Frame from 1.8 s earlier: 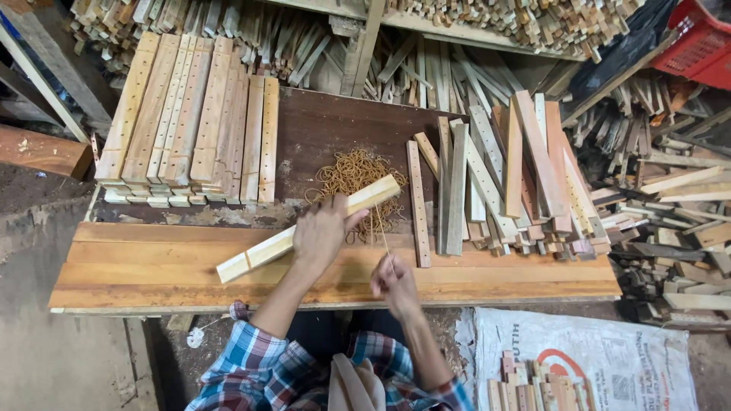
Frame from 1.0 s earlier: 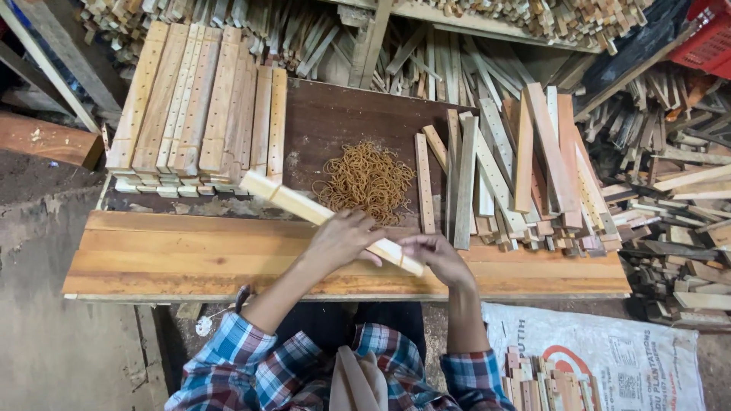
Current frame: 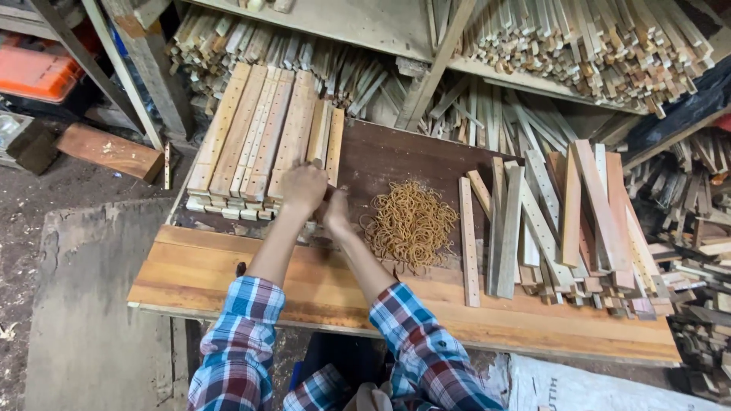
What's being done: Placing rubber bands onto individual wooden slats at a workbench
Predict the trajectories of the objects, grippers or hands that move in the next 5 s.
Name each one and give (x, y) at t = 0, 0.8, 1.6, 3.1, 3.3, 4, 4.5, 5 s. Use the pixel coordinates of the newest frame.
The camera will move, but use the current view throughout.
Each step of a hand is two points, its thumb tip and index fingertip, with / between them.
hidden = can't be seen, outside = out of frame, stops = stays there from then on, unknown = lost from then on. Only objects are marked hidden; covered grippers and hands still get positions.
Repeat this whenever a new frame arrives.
grey slat bundle: (506, 231) (506, 231) (508, 220) (504, 233) (503, 236) (385, 263) (361, 260) (359, 263)
left hand: (318, 181)/(320, 191) (428, 235)/(432, 233) (495, 274)/(490, 243) (488, 283)/(475, 250) (482, 292)/(475, 253) (334, 283)/(343, 279) (351, 283)/(354, 264) (410, 279)/(401, 261)
right hand: (324, 189)/(313, 192) (438, 258)/(441, 250) (505, 281)/(511, 275) (489, 287)/(496, 278) (478, 293)/(487, 279) (472, 254)/(463, 252) (438, 252)/(433, 244) (449, 250)/(434, 242)

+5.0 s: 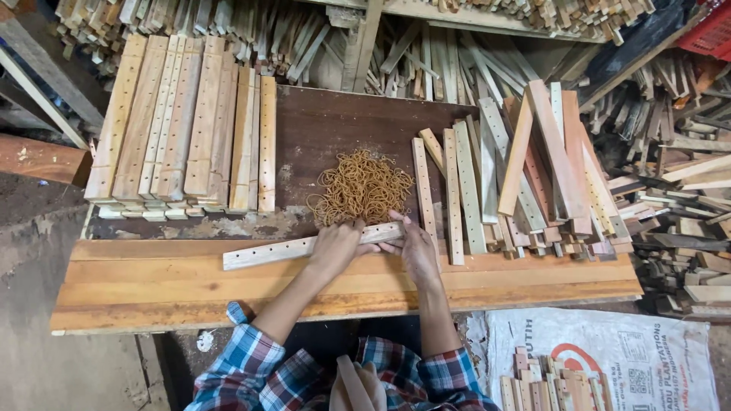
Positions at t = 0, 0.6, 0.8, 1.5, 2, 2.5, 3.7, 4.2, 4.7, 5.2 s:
grey slat bundle: (313, 245) (313, 246) (315, 247) (315, 247) (313, 249) (313, 247) (344, 217) (378, 181) (336, 237) (335, 238)
tan rubber band: hidden hidden hidden (384, 174) (408, 217) (385, 241) (402, 268) (336, 265) (271, 261) (269, 262)
left hand: (371, 253)/(360, 236) (365, 254)/(356, 238) (366, 253)/(357, 237) (369, 255)/(358, 240) (367, 257)/(357, 241) (373, 249)/(372, 223) (384, 251)/(357, 216) (374, 204)/(370, 192) (352, 243)/(350, 225) (351, 247)/(350, 231)
right hand: (407, 218)/(392, 211) (398, 201)/(393, 195) (377, 182)/(377, 175) (383, 178)/(383, 176) (419, 217)/(419, 207) (373, 261)/(386, 232) (403, 259)/(398, 252) (402, 231)/(392, 219) (413, 220)/(426, 191) (413, 222)/(426, 197)

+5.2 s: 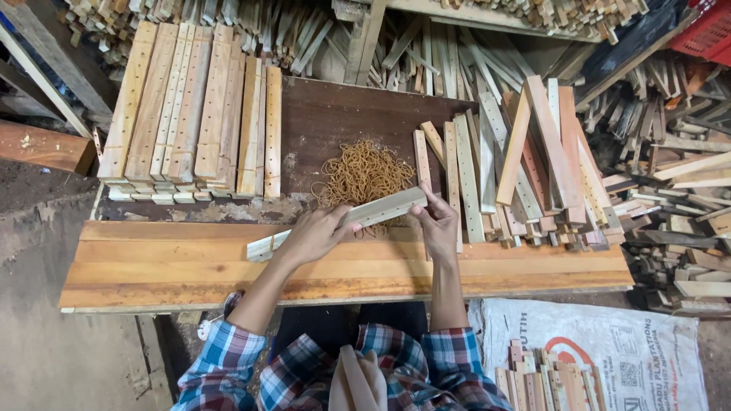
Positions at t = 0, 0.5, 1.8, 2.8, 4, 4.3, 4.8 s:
grey slat bundle: (337, 224) (328, 241) (326, 240) (324, 235) (327, 258) (326, 208) (290, 137)
tan rubber band: (272, 245) (266, 250) (265, 249) (256, 250) (262, 245) hidden hidden
tan rubber band: hidden hidden (417, 193) (389, 223) hidden hidden hidden
left hand: (353, 232)/(352, 216) (376, 252)/(364, 243) (376, 253)/(365, 231) (376, 241)/(363, 223) (379, 297)/(378, 243) (367, 253)/(367, 221) (307, 155)/(305, 156)
right hand: (412, 210)/(425, 186) (410, 190)/(408, 182) (430, 176)/(422, 188) (387, 249)/(392, 253) (387, 266)/(381, 264) (375, 246)/(372, 232) (293, 171)/(298, 160)

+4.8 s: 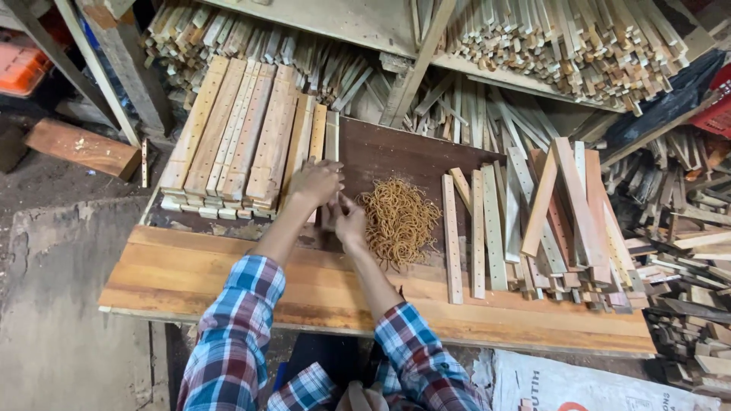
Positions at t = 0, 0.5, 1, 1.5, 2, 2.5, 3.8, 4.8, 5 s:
pinkish drilled slat bundle: (451, 239) (451, 239) (457, 230) (478, 218) (476, 237) (400, 253) (362, 265) (355, 272) (355, 272)
left hand: (341, 187)/(338, 187) (344, 189)/(344, 177) (458, 267)/(448, 254) (474, 260)/(466, 239) (468, 258)/(460, 251) (356, 280)/(358, 280) (394, 284)/(389, 259) (407, 281)/(399, 265) (406, 278)/(399, 262)
right hand: (328, 201)/(333, 191) (337, 215)/(342, 206) (453, 282)/(463, 270) (467, 276)/(480, 267) (460, 280)/(468, 274) (483, 241)/(467, 229) (447, 248)/(441, 244) (444, 220)/(441, 217) (449, 244)/(449, 233)

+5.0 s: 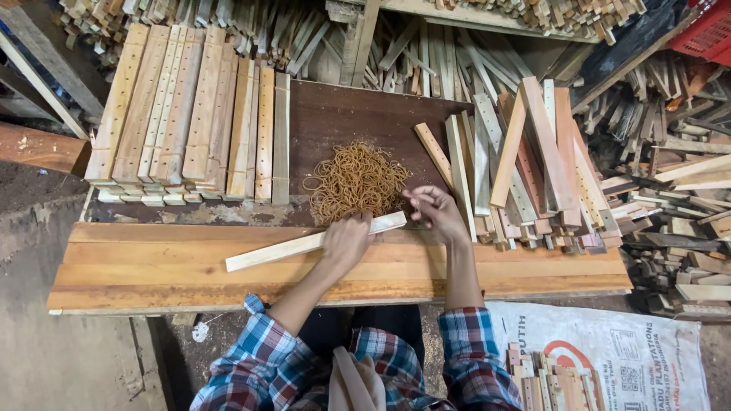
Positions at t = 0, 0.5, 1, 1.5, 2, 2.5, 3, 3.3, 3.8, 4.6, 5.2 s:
pinkish drilled slat bundle: (316, 242) (314, 234) (315, 239) (341, 207) (367, 177) (331, 227) (326, 226) (325, 225) (333, 224) (325, 233) (324, 238)
tan rubber band: (404, 200) (384, 233) (385, 219) (411, 242) (335, 240) (263, 238) (268, 240) (267, 238) (262, 239) (250, 240) (254, 218)
tan rubber band: hidden hidden hidden hidden hidden hidden (340, 149) (368, 159) (406, 209) (397, 224) hidden
left hand: (372, 242)/(365, 227) (373, 232)/(363, 219) (370, 240)/(365, 225) (400, 235)/(377, 191) (372, 175)/(367, 161) (358, 239)/(358, 224) (360, 234)/(356, 224) (359, 231)/(355, 221) (359, 232)/(358, 217) (362, 240)/(363, 222) (359, 259)/(365, 242)
right hand: (413, 203)/(413, 191) (380, 258)/(396, 242) (416, 218)/(403, 214) (417, 239)/(413, 236) (407, 224)/(404, 211) (408, 159)/(407, 152) (343, 155)/(339, 154) (368, 155)/(365, 149) (402, 215)/(402, 201) (411, 216)/(410, 215) (395, 251)/(389, 242)

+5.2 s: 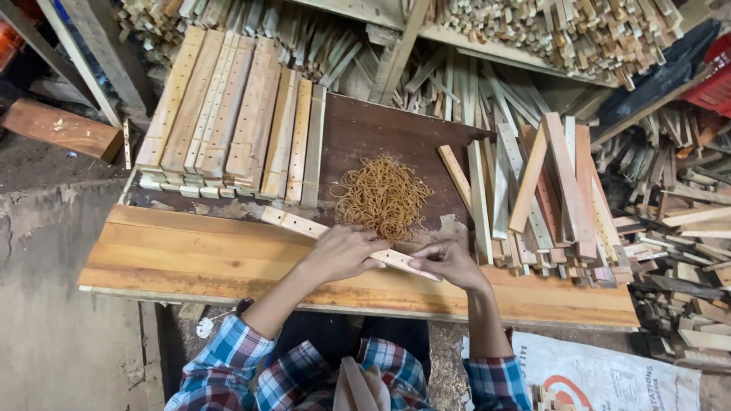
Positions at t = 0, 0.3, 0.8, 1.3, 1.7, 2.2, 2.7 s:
pinkish drilled slat bundle: (351, 244) (358, 234) (301, 129) stops
cream drilled slat: (481, 202) (481, 202) (481, 202) (481, 202) (479, 188) (447, 197) (445, 199)
left hand: (380, 268)/(387, 253) (372, 253)/(380, 243) (307, 143)/(311, 143) (303, 150)/(298, 139) (435, 219)/(437, 209) (449, 214)/(447, 209) (456, 218)/(445, 214)
right hand: (414, 264)/(408, 255) (407, 277)/(396, 262) (303, 182)/(304, 173) (285, 186)/(297, 171) (464, 238)/(474, 223) (466, 240)/(467, 238) (463, 192)/(467, 194)

